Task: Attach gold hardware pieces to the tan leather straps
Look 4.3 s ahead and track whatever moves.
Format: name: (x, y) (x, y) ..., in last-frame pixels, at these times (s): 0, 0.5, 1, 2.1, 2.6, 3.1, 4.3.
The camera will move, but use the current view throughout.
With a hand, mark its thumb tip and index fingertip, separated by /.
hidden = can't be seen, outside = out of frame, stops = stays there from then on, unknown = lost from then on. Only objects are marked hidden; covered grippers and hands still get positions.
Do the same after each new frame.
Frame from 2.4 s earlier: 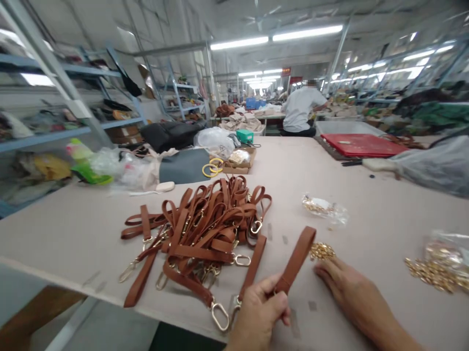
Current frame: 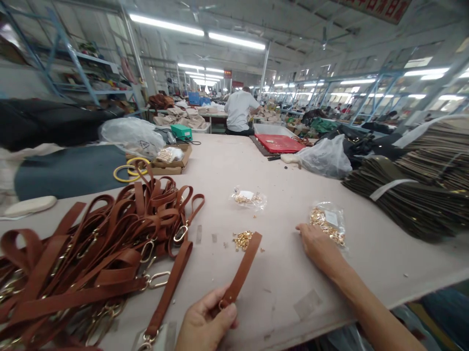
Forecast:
tan leather strap with gold clasp: (242, 271) (257, 276) (256, 273) (338, 314) hidden hidden hidden
tan leather strap with gold clasp: (170, 288) (170, 288) (170, 288) (170, 288) (175, 278) (164, 275) (253, 302)
small gold rivet: hidden (260, 295) (244, 303) hidden hidden hidden hidden
left hand: (241, 302)/(236, 290) (241, 304)/(245, 305) (240, 307)/(249, 306) unknown
right hand: (305, 233)/(297, 233) (259, 295)/(262, 289) (253, 309)/(252, 306) (328, 343)/(308, 331) unknown

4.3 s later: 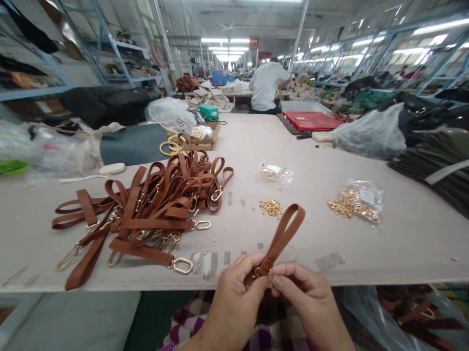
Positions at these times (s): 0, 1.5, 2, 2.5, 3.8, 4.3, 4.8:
tan leather strap with gold clasp: (279, 241) hidden (273, 230) (282, 238) hidden hidden hidden
tan leather strap with gold clasp: (143, 253) (143, 253) (143, 253) (143, 253) hidden hidden (224, 244)
small gold rivet: hidden hidden (293, 244) (270, 257) hidden hidden hidden
right hand: (272, 275)/(270, 281) (336, 209)/(332, 209) (300, 243)/(303, 245) (280, 262)/(276, 268) unknown

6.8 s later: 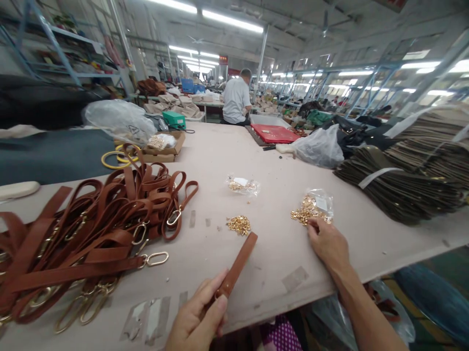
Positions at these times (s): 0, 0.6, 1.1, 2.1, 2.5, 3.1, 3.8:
tan leather strap with gold clasp: (237, 267) (239, 269) (248, 277) (370, 313) hidden hidden hidden
tan leather strap with gold clasp: (81, 273) (81, 273) (81, 273) (81, 273) (81, 273) (81, 273) (101, 271)
small gold rivet: hidden (301, 225) (232, 313) hidden hidden hidden hidden
left hand: (226, 291)/(227, 274) (229, 296)/(231, 291) (229, 312)/(241, 304) outside/(266, 325) (94, 341)/(102, 327) (119, 290)/(121, 267) (94, 284)/(99, 267)
right hand: (308, 225)/(306, 222) (304, 227)/(303, 226) (243, 313)/(237, 323) (354, 326)/(351, 311) unknown

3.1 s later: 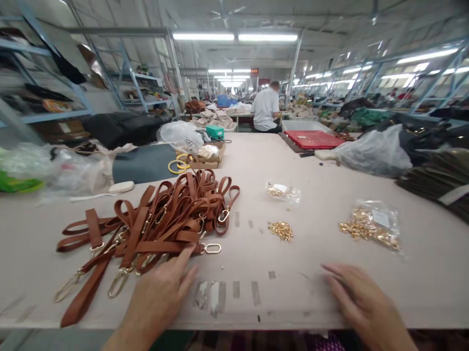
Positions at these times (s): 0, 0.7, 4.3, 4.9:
tan leather strap with gold clasp: (169, 248) (178, 249) hidden hidden
left hand: (192, 266)/(191, 249) (177, 257)/(179, 245) unknown
right hand: (331, 282)/(325, 269) (297, 250)/(299, 254) (360, 253)/(346, 241) (378, 293)/(363, 287)

